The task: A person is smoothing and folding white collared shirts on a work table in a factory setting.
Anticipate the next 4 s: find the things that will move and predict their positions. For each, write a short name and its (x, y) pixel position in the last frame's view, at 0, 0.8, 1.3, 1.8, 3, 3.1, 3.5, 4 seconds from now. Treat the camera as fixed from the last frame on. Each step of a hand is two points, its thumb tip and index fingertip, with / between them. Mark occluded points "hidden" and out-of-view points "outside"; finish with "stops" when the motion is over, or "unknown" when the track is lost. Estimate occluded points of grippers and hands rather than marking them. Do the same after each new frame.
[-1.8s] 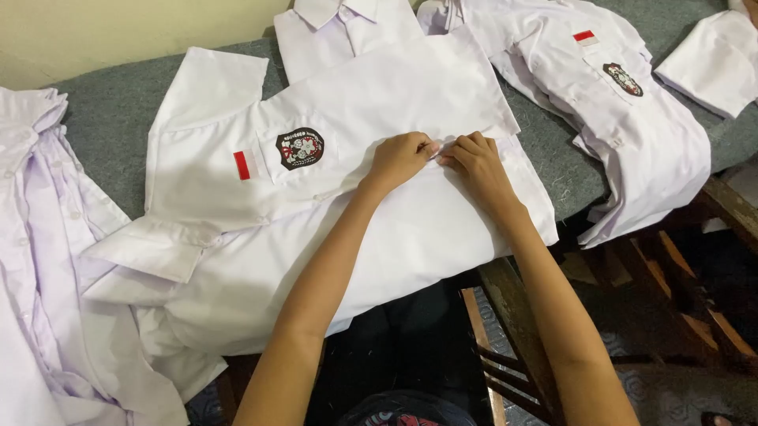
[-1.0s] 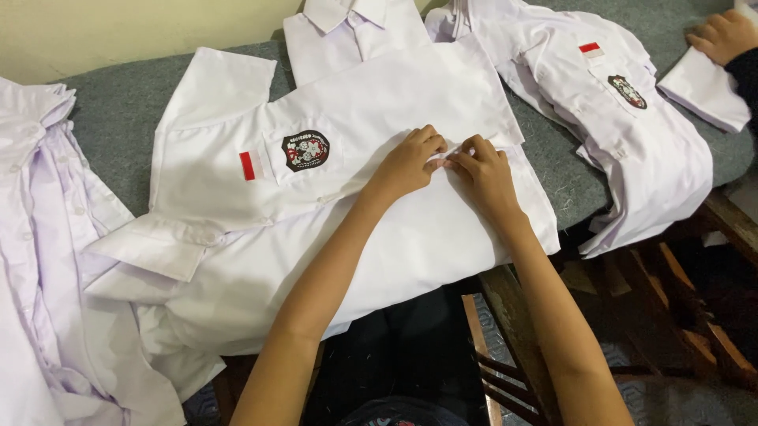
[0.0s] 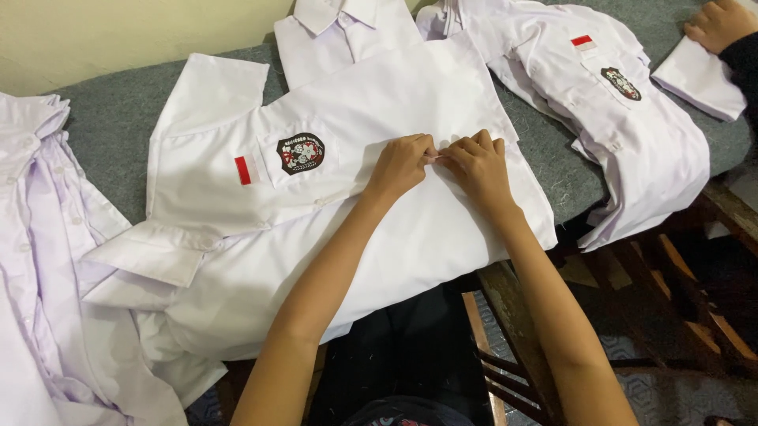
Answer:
left hand: (429, 156)/(426, 161) (426, 162)/(426, 156) (429, 165)/(426, 163) (431, 165)/(421, 168) (428, 156)/(432, 148) (422, 150)/(431, 137) stops
right hand: (438, 158)/(443, 157) (439, 157)/(441, 158) (438, 163)/(440, 161) (442, 161)/(442, 162) (517, 143)/(514, 140) (514, 140)/(506, 134) (494, 150)/(508, 146) (519, 119)/(519, 137)

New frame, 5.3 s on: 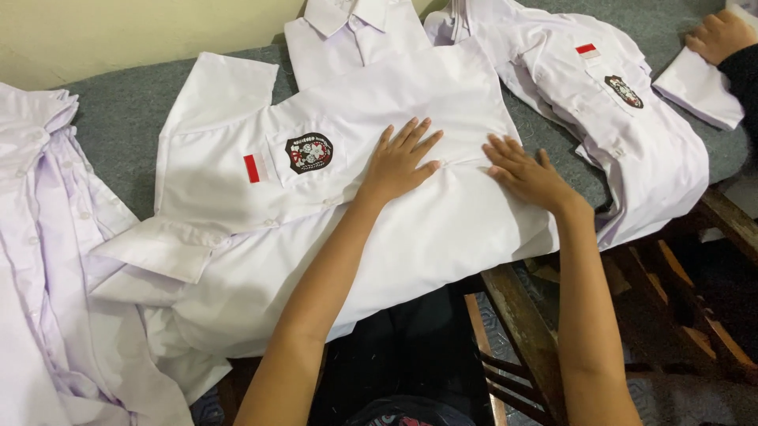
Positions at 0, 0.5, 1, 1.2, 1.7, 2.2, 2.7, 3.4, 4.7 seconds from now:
white short-sleeved collared shirt with badge: (340, 204) (336, 204) (344, 199) (345, 200) (342, 199) (336, 199) (340, 203) (342, 207) (362, 205)
left hand: (438, 165)/(441, 133) (417, 195)/(423, 183) (164, 240)/(169, 223) (146, 266)/(141, 247) (134, 321)/(128, 306) (182, 332)/(165, 319) (184, 328)/(186, 346) (172, 263)/(160, 261) (182, 93)/(159, 118)
right hand: (486, 171)/(482, 151) (444, 162)/(441, 160) (453, 169)/(449, 163) (447, 176)/(447, 166) (458, 164)/(445, 139) (432, 123)/(427, 94) (392, 95)/(395, 86) (406, 172)/(411, 149) (501, 73)/(515, 63)

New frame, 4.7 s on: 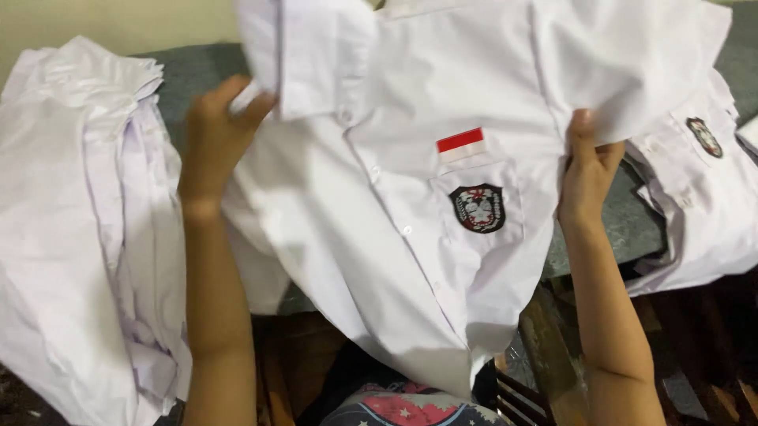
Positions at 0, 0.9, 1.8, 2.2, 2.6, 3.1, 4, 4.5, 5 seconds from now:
white short-sleeved collared shirt with badge: (415, 219) (419, 221) (400, 256) (397, 248) (397, 253) stops
left hand: (271, 94)/(246, 114) (322, 249)/(311, 266) (282, 168)/(261, 163) (252, 156)/(232, 152) (332, 148)/(333, 142) (405, 141)/(398, 129) (412, 114)/(404, 83) (416, 98)/(401, 113) (393, 99)/(394, 89)
right hand: (584, 115)/(598, 103) (532, 202)/(535, 195) (517, 160)/(535, 145) (550, 134)/(562, 138) (473, 139)/(473, 130) (423, 119)/(416, 132) (433, 128)/(427, 119) (431, 146)/(424, 156) (427, 144)/(421, 152)

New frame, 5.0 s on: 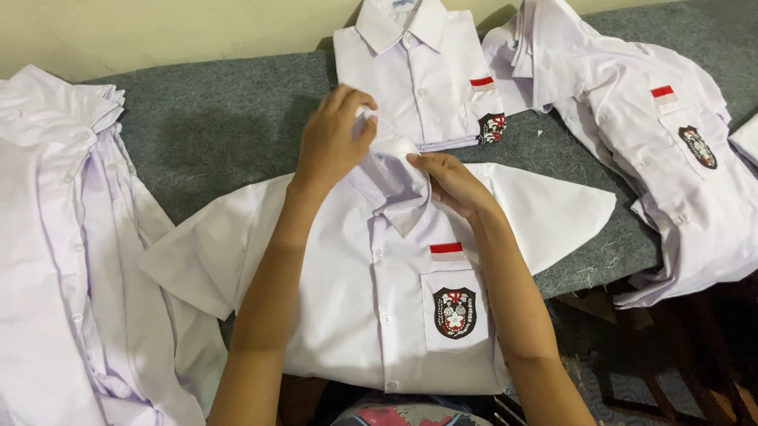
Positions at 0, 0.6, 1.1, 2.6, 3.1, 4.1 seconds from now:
left hand: (373, 122)/(373, 112) (409, 199)/(399, 184) (397, 183)/(375, 175) (331, 157)/(345, 169) (340, 166)/(354, 178) (346, 197)/(343, 201)
right hand: (412, 164)/(408, 172) (424, 148)/(411, 154) (432, 141)/(416, 152) (402, 170)/(412, 183) (391, 184)/(388, 155) (397, 205)/(390, 203)

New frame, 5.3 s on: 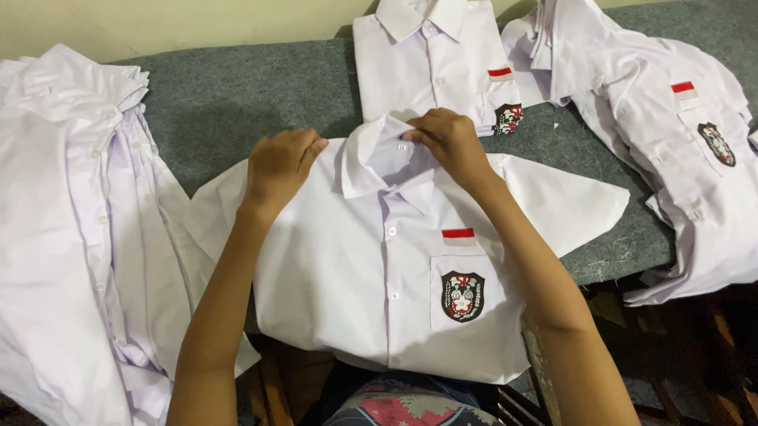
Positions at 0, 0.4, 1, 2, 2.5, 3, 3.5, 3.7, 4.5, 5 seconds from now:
left hand: (324, 143)/(312, 153) (380, 147)/(375, 113) (357, 139)/(369, 124) (373, 109)/(372, 114) (424, 173)/(411, 182) (365, 125)/(384, 129) (367, 139)/(364, 141) (358, 121)/(363, 116) (337, 129)/(341, 133) (358, 128)/(358, 121)
right hand: (405, 135)/(407, 128) (400, 126)/(398, 110) (420, 134)/(418, 123) (433, 111)/(423, 107) (425, 143)/(423, 122) (420, 118)/(419, 110) (374, 173)/(388, 173) (403, 133)/(404, 144) (449, 128)/(449, 125) (426, 131)/(420, 123)

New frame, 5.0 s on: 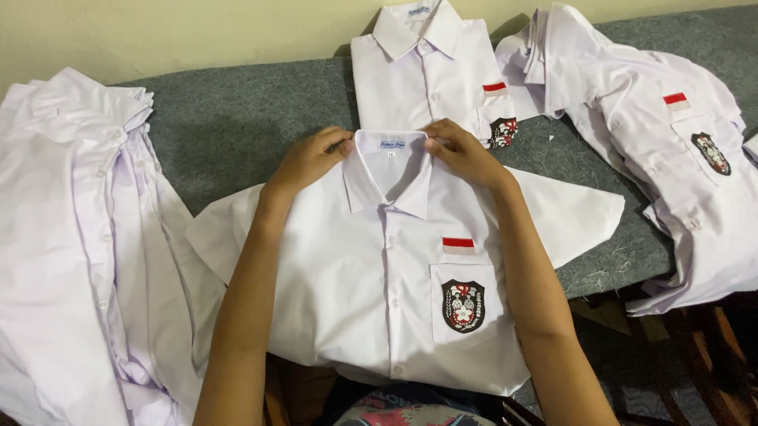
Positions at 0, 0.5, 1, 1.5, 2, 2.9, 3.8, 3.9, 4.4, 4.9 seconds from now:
white short-sleeved collared shirt with badge: (394, 275) (394, 272) (393, 270) (395, 269) (392, 269) (394, 277) (390, 259) stops
left hand: (356, 142)/(357, 136) (353, 143)/(351, 150) (353, 133)/(357, 138) (352, 130)/(355, 138) (382, 168)/(364, 134) (273, 199)/(250, 183) (293, 167)/(296, 149) (347, 169)/(358, 148) (404, 166)/(415, 136) (407, 164)/(419, 132)
right hand: (423, 145)/(417, 136) (417, 142)/(416, 136) (417, 132)/(415, 129) (412, 127)/(415, 132) (389, 166)/(398, 132) (490, 165)/(502, 163) (623, 143)/(609, 178) (609, 179)/(607, 189) (572, 229)/(576, 190) (591, 206)/(628, 197)

